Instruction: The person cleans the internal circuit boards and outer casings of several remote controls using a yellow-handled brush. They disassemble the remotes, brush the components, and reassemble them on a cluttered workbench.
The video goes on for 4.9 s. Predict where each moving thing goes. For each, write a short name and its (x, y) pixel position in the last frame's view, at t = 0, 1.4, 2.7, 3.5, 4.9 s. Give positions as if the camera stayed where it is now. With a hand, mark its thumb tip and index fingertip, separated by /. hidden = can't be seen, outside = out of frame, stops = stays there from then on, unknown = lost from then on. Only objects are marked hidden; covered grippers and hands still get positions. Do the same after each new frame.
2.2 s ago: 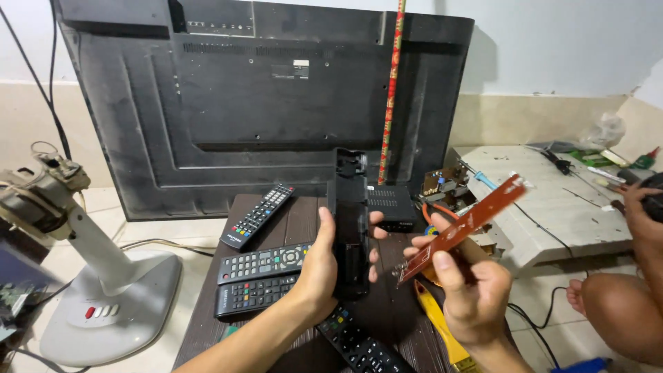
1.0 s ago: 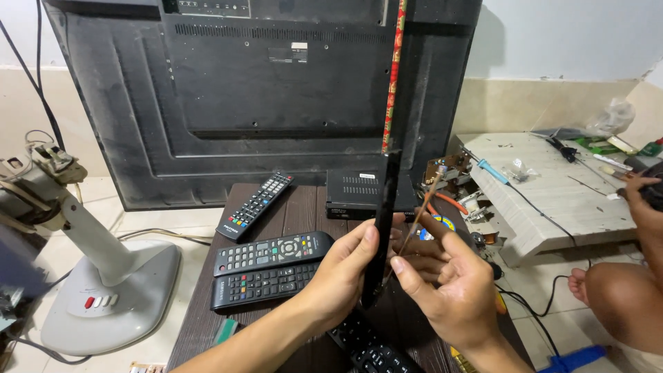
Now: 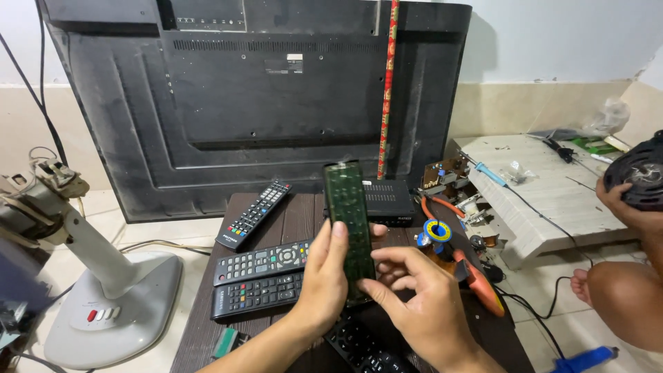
black remote back casing: (348, 233) (345, 233) (336, 234) (350, 238) (332, 229)
green and brown remote circuit board: (350, 230) (347, 229) (335, 230) (334, 236) (330, 227)
left hand: (341, 225)/(371, 228) (339, 221)/(361, 226) (321, 217)/(347, 224) (333, 216)/(345, 233) (333, 216)/(340, 211)
right hand: (363, 284)/(372, 259) (359, 294)/(358, 307) (352, 302)/(357, 304) (345, 317)/(355, 289) (365, 284)/(369, 308)

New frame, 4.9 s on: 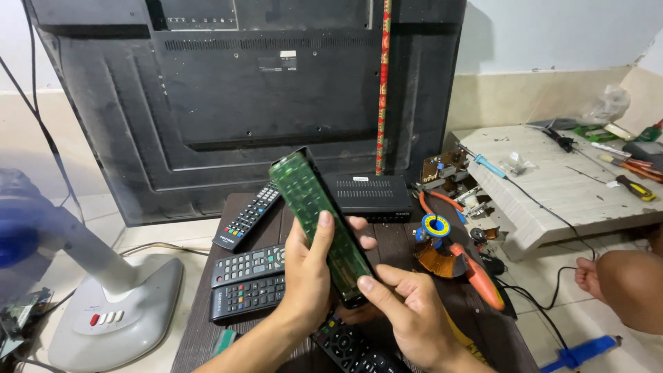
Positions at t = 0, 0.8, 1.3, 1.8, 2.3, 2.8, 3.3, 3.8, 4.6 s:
black remote back casing: (325, 228) (315, 233) (318, 233) (327, 235) (330, 237) (332, 241) (329, 245) (325, 248) (307, 245)
green and brown remote circuit board: (323, 226) (314, 230) (317, 230) (326, 233) (329, 234) (332, 238) (329, 242) (325, 245) (307, 241)
left hand: (326, 214)/(333, 209) (341, 225)/(349, 209) (336, 220)/(348, 208) (348, 227)/(361, 213) (348, 223)/(359, 210) (344, 223)/(357, 199) (338, 220)/(348, 193) (332, 218)/(338, 194) (307, 215)/(306, 195)
right hand: (361, 282)/(365, 306) (359, 288)/(345, 285) (358, 290)/(340, 291) (359, 289)/(358, 305) (351, 294)/(344, 293) (350, 302)/(340, 294) (349, 306)/(342, 296) (348, 308)/(341, 303) outside/(373, 337)

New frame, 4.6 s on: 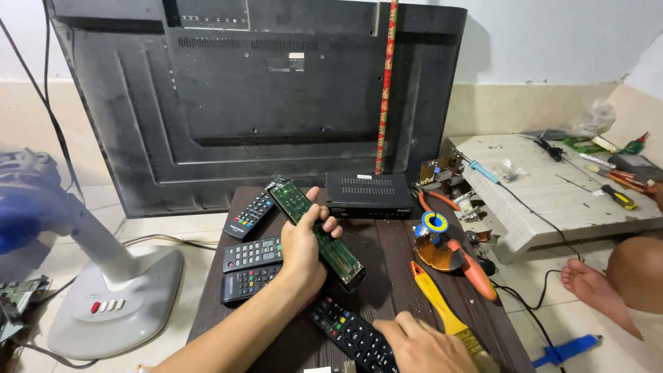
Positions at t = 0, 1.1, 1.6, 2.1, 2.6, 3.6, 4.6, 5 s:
black remote back casing: (316, 235) (345, 260) (348, 258) (337, 249) (326, 242) (331, 242) (381, 266) (389, 258)
green and brown remote circuit board: (316, 231) (350, 266) hidden hidden hidden hidden hidden hidden
black remote front cover with buttons: (359, 340) (350, 243) (350, 247) (339, 245) (327, 237) (325, 238) (384, 261) (391, 256)
left hand: (317, 206)/(316, 188) (308, 216)/(356, 209) (311, 213)/(358, 206) (313, 207)/(340, 200) (297, 199)/(330, 189) (310, 199)/(328, 216) (389, 251)/(384, 243) (396, 263)/(387, 238)
right hand: outside/(375, 325) (352, 261)/(357, 221) (348, 269)/(353, 228) (356, 268)/(357, 246) (347, 292)/(350, 289) (341, 270)/(388, 286) (411, 219)/(385, 205) (403, 235)/(383, 213)

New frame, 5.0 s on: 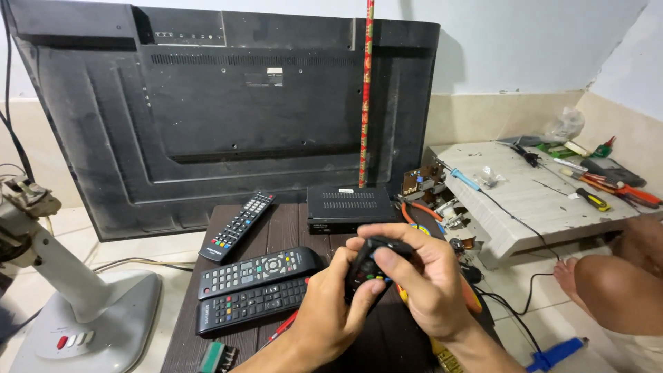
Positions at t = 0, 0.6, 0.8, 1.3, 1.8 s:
black remote back casing: (371, 278) (398, 272) (400, 270) (418, 265) (379, 252)
black remote front cover with buttons: (373, 276) (401, 272) (403, 272) (421, 269) (379, 250)
left hand: (378, 282)/(369, 256) (385, 278)/(398, 254) (387, 280)/(393, 249) (389, 287)/(400, 254) (353, 251)/(402, 268)
right hand: (383, 254)/(363, 231) (435, 209)/(417, 209) (432, 217)/(418, 210) (448, 222)/(448, 233) (419, 260)/(437, 255)

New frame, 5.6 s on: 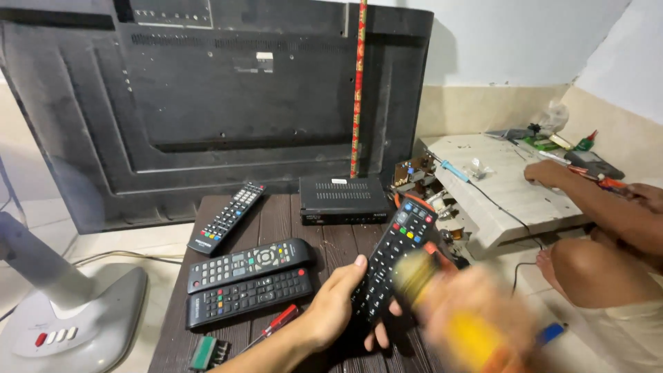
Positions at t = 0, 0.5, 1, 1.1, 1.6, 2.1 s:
yellow-handled brush: (456, 321) (435, 316) (356, 333) (396, 303) (503, 270) (385, 299)
left hand: (364, 253)/(394, 310) (349, 249)/(423, 266) (335, 250)/(412, 271) (343, 251)/(428, 267) (361, 252)/(391, 311) (369, 258)/(390, 295)
right hand: (441, 272)/(457, 289) (392, 332)/(403, 327) (528, 296)/(398, 304) (486, 344)/(416, 294) (482, 254)/(464, 236) (417, 312)/(417, 290)

